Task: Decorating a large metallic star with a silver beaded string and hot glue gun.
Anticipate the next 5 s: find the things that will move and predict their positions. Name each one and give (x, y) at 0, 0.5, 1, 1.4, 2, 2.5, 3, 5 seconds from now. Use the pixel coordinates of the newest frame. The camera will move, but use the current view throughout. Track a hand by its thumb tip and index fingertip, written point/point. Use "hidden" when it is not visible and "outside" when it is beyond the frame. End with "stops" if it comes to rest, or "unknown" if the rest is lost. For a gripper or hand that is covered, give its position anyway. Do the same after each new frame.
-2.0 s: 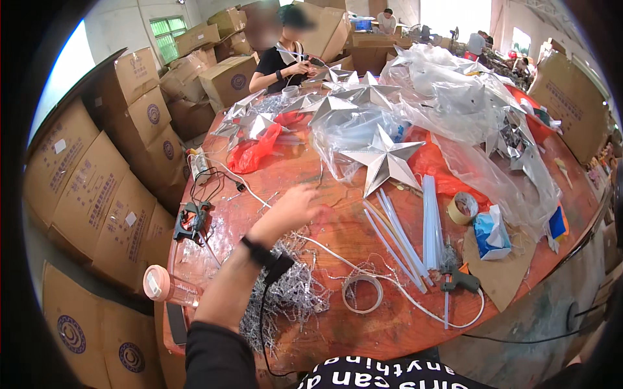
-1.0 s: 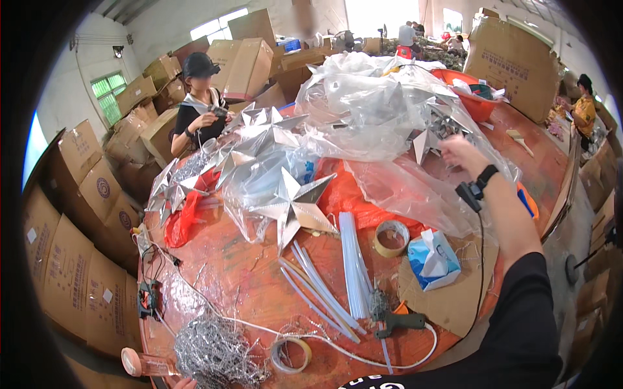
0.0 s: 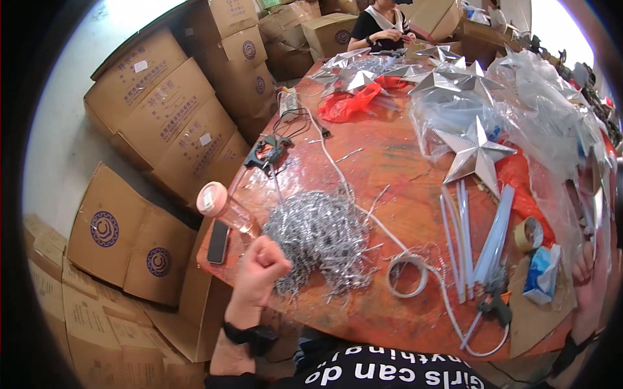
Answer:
large shiny silver star: (590, 209) (398, 260) (412, 277) stops
left hand: (292, 266)/(265, 259) (281, 267)/(377, 269) (296, 310)/(396, 355) (340, 289)/(348, 262) (344, 275)/(350, 265) (352, 289)/(354, 276) (346, 278)/(355, 271) (251, 350)/(261, 333)
right hand: (597, 239)/(590, 233) (440, 303)/(451, 291) (479, 349)/(477, 346) outside (464, 319)/(494, 287) (506, 320)/(520, 304) (506, 322)/(515, 308) (500, 316)/(513, 295)

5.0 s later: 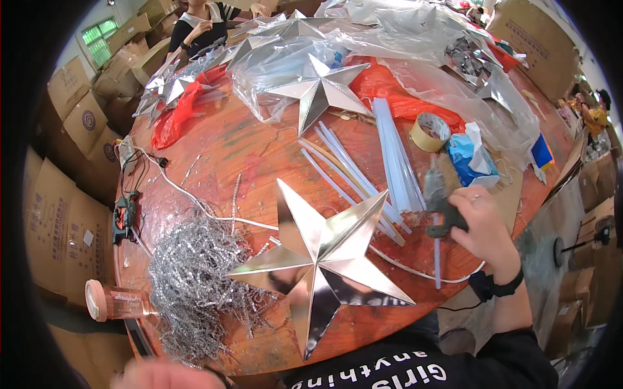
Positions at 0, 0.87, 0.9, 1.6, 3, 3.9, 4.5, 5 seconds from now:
large shiny silver star: (316, 264) (306, 262) (307, 263) (304, 263) (304, 256) (312, 262) stops
dark green hot glue gun with white cord: (441, 211) (398, 265) (399, 265) (410, 307) (445, 225) stops
left hand: outside (290, 330)/(252, 295) (289, 329)/(252, 295) (282, 323)/(252, 291) (299, 352)/(296, 352) (290, 293)/(294, 287) (303, 272)/(297, 267) (303, 261)/(295, 257)
right hand: (457, 228)/(455, 200) (422, 335)/(403, 249) (421, 333)/(403, 248) (420, 360)/(413, 285) (471, 240)/(469, 208) (430, 273)/(424, 282) (436, 294)/(440, 297) (432, 286)/(435, 288)

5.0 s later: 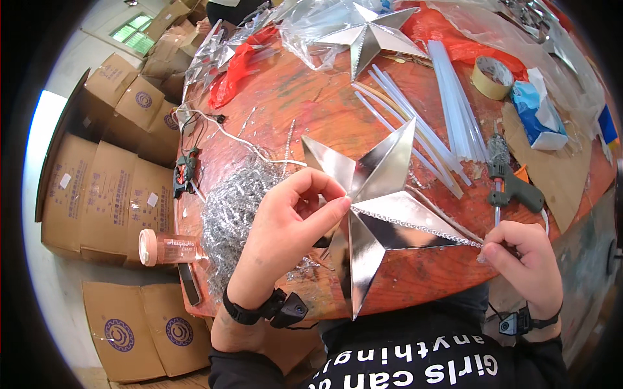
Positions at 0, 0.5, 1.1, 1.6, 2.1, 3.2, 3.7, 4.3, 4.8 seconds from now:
large shiny silver star: (349, 206) (349, 206) (348, 206) (323, 218) (345, 214) (348, 213) (346, 206) stops
dark green hot glue gun with white cord: (507, 182) (507, 182) (507, 182) (505, 183) (494, 187) (450, 268) (466, 323) (461, 259) (453, 234)
silver beaded string: (419, 228) (408, 232) (404, 231) (344, 154) stops
left hand: (345, 202)/(339, 198) (338, 205)/(334, 204) (315, 188)/(324, 188) (314, 277)/(283, 245) (317, 295)/(272, 255) (301, 282)/(269, 251) (292, 277)/(265, 250) (354, 322)/(353, 310) (313, 294)/(304, 285)
right hand: (484, 251)/(488, 255) (476, 250)/(478, 258) (478, 245)/(474, 242) (520, 206)/(519, 168) (494, 246)/(488, 174) (455, 347)/(461, 246) (466, 373)/(480, 295) (458, 358)/(470, 232) (444, 323)/(469, 210)

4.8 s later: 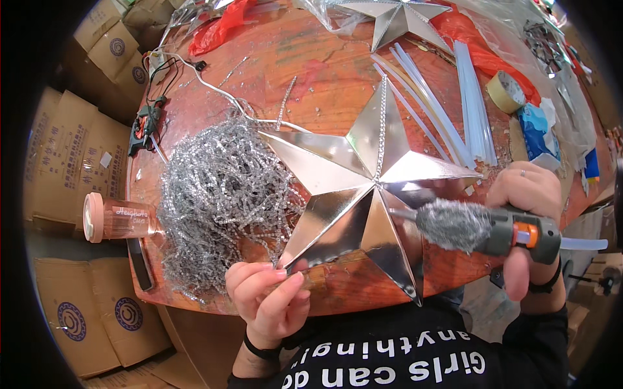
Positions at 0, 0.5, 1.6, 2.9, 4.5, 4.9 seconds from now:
dark green hot glue gun with white cord: (489, 230) (490, 272) (497, 168) stops
silver beaded string: hidden hidden (311, 290) (453, 190) (434, 180) (432, 182)
left hand: (308, 288)/(300, 278) (297, 280)/(287, 266) (335, 328)/(334, 329) (373, 209)/(360, 207) (355, 180)/(343, 178) (352, 187)/(339, 185)
right hand: (481, 318)/(503, 209) (492, 349)/(503, 248) (528, 212)/(535, 180) (501, 184)/(501, 196) (487, 178)/(491, 186) (483, 180)/(488, 186)

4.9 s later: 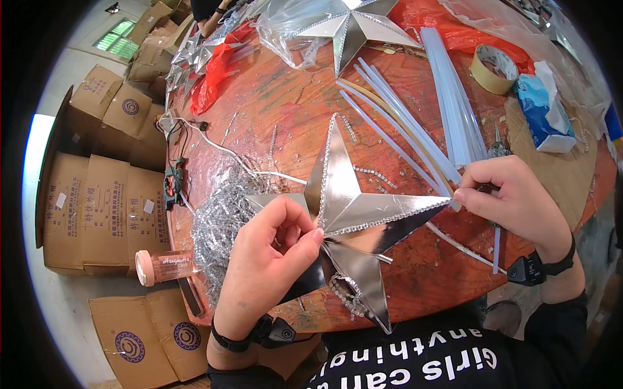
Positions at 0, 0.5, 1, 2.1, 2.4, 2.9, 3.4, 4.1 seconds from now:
silver beaded string: (348, 295) (348, 295) (348, 295) (355, 289) (332, 353) (342, 365) (354, 271) (395, 269)
left hand: (316, 234)/(305, 234) (318, 236)/(305, 235) (318, 236)/(308, 233) (340, 307)/(350, 310) (329, 357)/(313, 366) (313, 377)/(303, 329) (307, 270)/(300, 260) (319, 276)/(327, 262)
right hand: (464, 197)/(474, 200) (461, 193)/(473, 198) (462, 194)/(473, 199) (414, 297)/(383, 296) (349, 379)/(293, 334) (376, 361)/(350, 362) (407, 285)/(414, 275) (453, 273)/(462, 264)

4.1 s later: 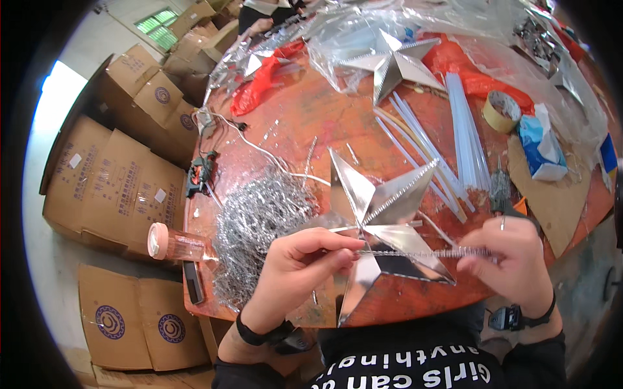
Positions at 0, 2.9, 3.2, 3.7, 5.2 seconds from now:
left hand: (349, 256)/(358, 245) (282, 306)/(274, 308) (286, 260)/(283, 250) (359, 263)/(359, 227) (358, 257)/(351, 225)
right hand: (460, 262)/(468, 254) (463, 273)/(473, 271) (461, 278)/(472, 275) (458, 294)/(469, 291) (453, 291)/(451, 288)

